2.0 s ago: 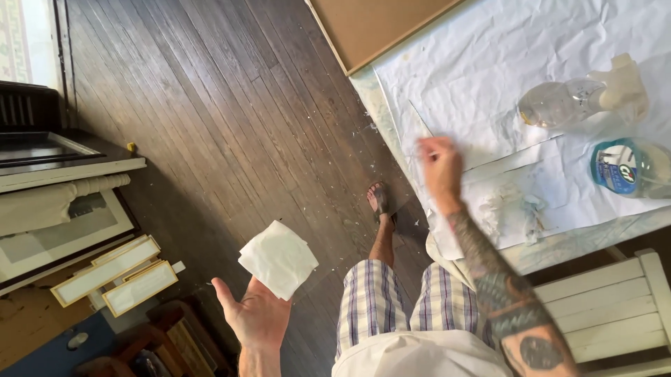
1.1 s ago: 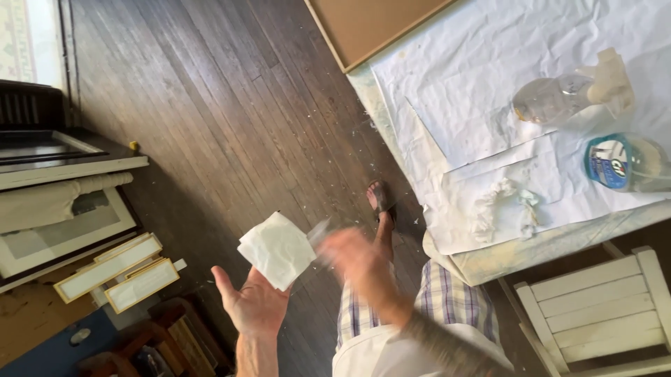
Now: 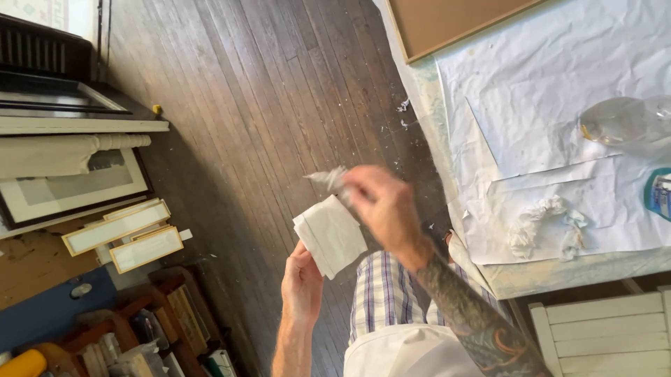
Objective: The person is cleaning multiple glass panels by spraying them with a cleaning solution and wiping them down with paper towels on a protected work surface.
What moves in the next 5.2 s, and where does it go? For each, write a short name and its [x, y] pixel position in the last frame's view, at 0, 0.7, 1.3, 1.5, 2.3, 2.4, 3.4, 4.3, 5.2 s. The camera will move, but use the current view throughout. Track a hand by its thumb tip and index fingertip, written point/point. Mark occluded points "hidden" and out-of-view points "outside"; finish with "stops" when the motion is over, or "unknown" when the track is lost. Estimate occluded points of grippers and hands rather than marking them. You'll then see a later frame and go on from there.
stained crumpled paper towel: [332, 180] [344, 206] [344, 206] [339, 213] [344, 204] [340, 208] [366, 184] [342, 220] [372, 205]
left hand: [308, 252]/[332, 227] [314, 247]/[331, 224] [316, 243]/[329, 221] [316, 242]/[329, 222] [316, 241]/[327, 217] [315, 241]/[326, 217] [313, 240]/[326, 216] [315, 244]/[326, 218] [316, 245]/[323, 218]
right hand: [341, 199]/[336, 191] [354, 209]/[343, 200] [355, 209]/[339, 198] [352, 212]/[340, 205] [343, 201]/[338, 195] [342, 206]/[338, 199] [364, 192]/[360, 180] [354, 222]/[339, 215] [377, 207]/[365, 200]

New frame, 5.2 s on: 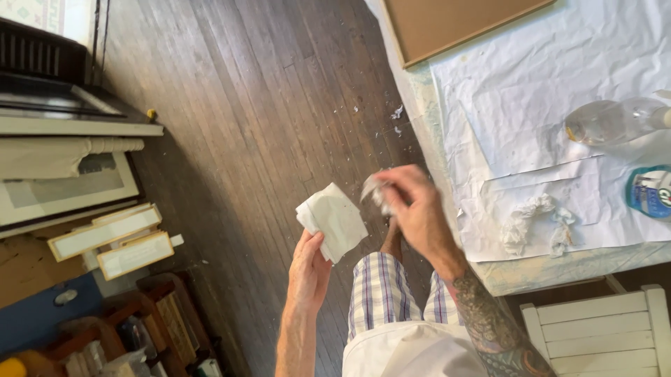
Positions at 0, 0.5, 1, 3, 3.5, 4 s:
stained crumpled paper towel: [374, 193] [347, 228] [347, 263] [298, 255] [538, 183] [571, 158]
left hand: [319, 234]/[325, 209] [294, 236]/[329, 219] [281, 231]/[325, 211] unknown
right hand: [379, 195]/[367, 188] [364, 226]/[350, 220] [378, 257]/[363, 246] [341, 256]/[328, 237] [558, 186]/[565, 176] [575, 181]/[627, 163]

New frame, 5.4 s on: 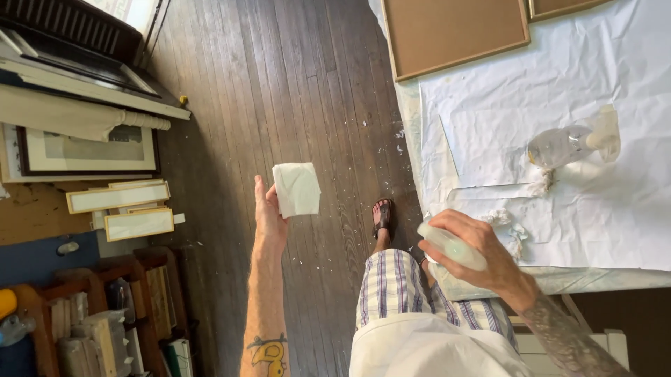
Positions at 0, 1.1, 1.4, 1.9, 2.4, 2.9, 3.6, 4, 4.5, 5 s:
clear glass panel: [341, 178] [351, 179] [355, 181] [344, 183] [350, 178] [342, 168] [345, 168] stops
blue Cif spray bottle: [451, 249] [613, 284] [634, 238] [622, 240] stops
small bluish paper towel wad: [517, 239] [517, 239] [517, 239] [517, 239] [455, 147] [304, 135] [354, 152] [407, 149] [247, 216] [415, 138]
left hand: [255, 178]/[293, 175] [251, 183]/[290, 181] [253, 179]/[287, 178] [250, 178]/[284, 180] [250, 185]/[283, 186] [246, 189]/[292, 187] [246, 185]/[293, 186] stops
right hand: [423, 247]/[426, 240] [600, 265]/[599, 259] [669, 223]/outside [545, 256]/[558, 250] [458, 152]/[458, 143] [315, 143]/[315, 147] [362, 161]/[362, 163] [409, 158]/[401, 152] [270, 222]/[260, 215] [416, 142]/[408, 141]

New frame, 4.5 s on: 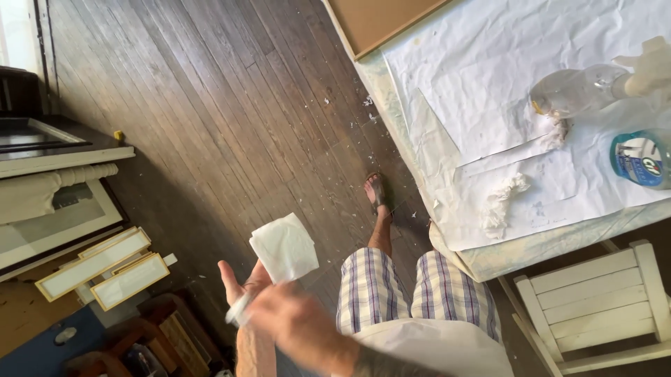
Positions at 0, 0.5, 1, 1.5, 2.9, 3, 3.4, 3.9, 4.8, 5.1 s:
clear glass panel: [338, 199] [337, 198] [333, 198] [335, 192] [333, 198] [333, 198] [332, 200] [329, 199] [320, 199] [328, 206]
folded white paper towel: [284, 248] [284, 248] [282, 248] [288, 241] [280, 247] [281, 246] [277, 249] [277, 248] [273, 247] [271, 247]
small bluish paper towel wad: [241, 309] [401, 130] [395, 104] [186, 248] [435, 118] [446, 132] [235, 320] [313, 192] [152, 286] [468, 199]
left hand: [220, 265]/[281, 239] [221, 263]/[280, 234] [218, 265]/[278, 238] [220, 260]/[277, 229] [216, 262]/[274, 235] [216, 262]/[275, 235] [208, 266]/[271, 237] [209, 264]/[272, 236] [222, 275]/[204, 263] [206, 264]/[260, 234]
right hand: [272, 305]/[257, 302] [405, 136]/[395, 137] [395, 122]/[383, 113] [212, 250]/[199, 248] [438, 124]/[432, 116] [447, 137]/[441, 129] [268, 309]/[254, 307] [325, 211]/[318, 208] [261, 209]/[249, 210] [471, 207]/[460, 204]

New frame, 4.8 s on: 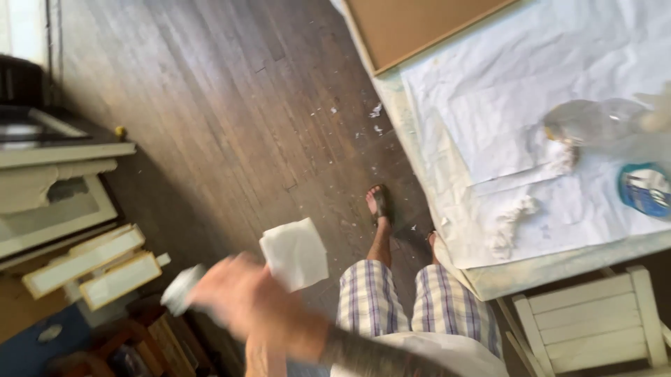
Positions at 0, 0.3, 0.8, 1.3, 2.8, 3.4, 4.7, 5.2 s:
folded white paper towel: [295, 253] [287, 253] [283, 252] [289, 254] [287, 253] [290, 254] [294, 241] [274, 259]
small bluish paper towel wad: [182, 289] [485, 215] [558, 213] stops
long crumpled white paper towel: [510, 224] [510, 224] [510, 224] [459, 120] [384, 205] [351, 231] [222, 265] [271, 204]
left hand: [243, 280]/[227, 267] [226, 268]/[275, 240] [223, 265]/[268, 239] [229, 266]/[276, 240] [212, 264]/[278, 238] [209, 267]/[281, 241] [239, 257]/[262, 234] [210, 267]/[275, 242]
right hand: [291, 216]/[280, 217] [487, 222]/[476, 219] [497, 236]/[518, 203] [453, 123]/[453, 112] [418, 204]/[379, 205] [364, 243]/[355, 237] [261, 253]/[239, 254] [298, 206]/[280, 201]

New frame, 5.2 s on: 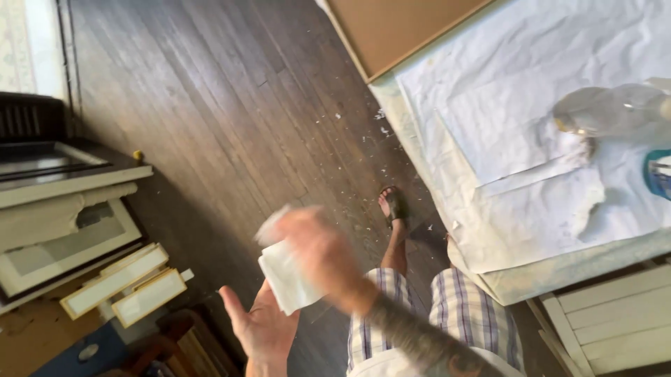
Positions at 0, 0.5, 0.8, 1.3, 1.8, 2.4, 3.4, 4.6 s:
clear glass panel: [346, 220] [341, 221] [348, 220] [343, 218] [334, 224] [332, 228] [320, 244] [351, 226]
long crumpled white paper towel: [276, 225] [391, 145] [415, 152] [319, 204] [304, 231] [308, 212] [312, 296] [368, 235]
left hand: [224, 290]/[287, 258] [217, 292]/[276, 261] [257, 293]/[267, 282] [279, 283]/[284, 259] [275, 285]/[285, 255] [229, 299]/[283, 255] [210, 304]/[281, 260] [236, 289]/[280, 252]
right hand: [305, 223]/[286, 220] [391, 162]/[377, 156] [413, 150]/[401, 144] [341, 199]/[328, 192] [301, 238]/[284, 226] [307, 228]/[292, 221] [326, 285]/[310, 286] [386, 239]/[377, 230]

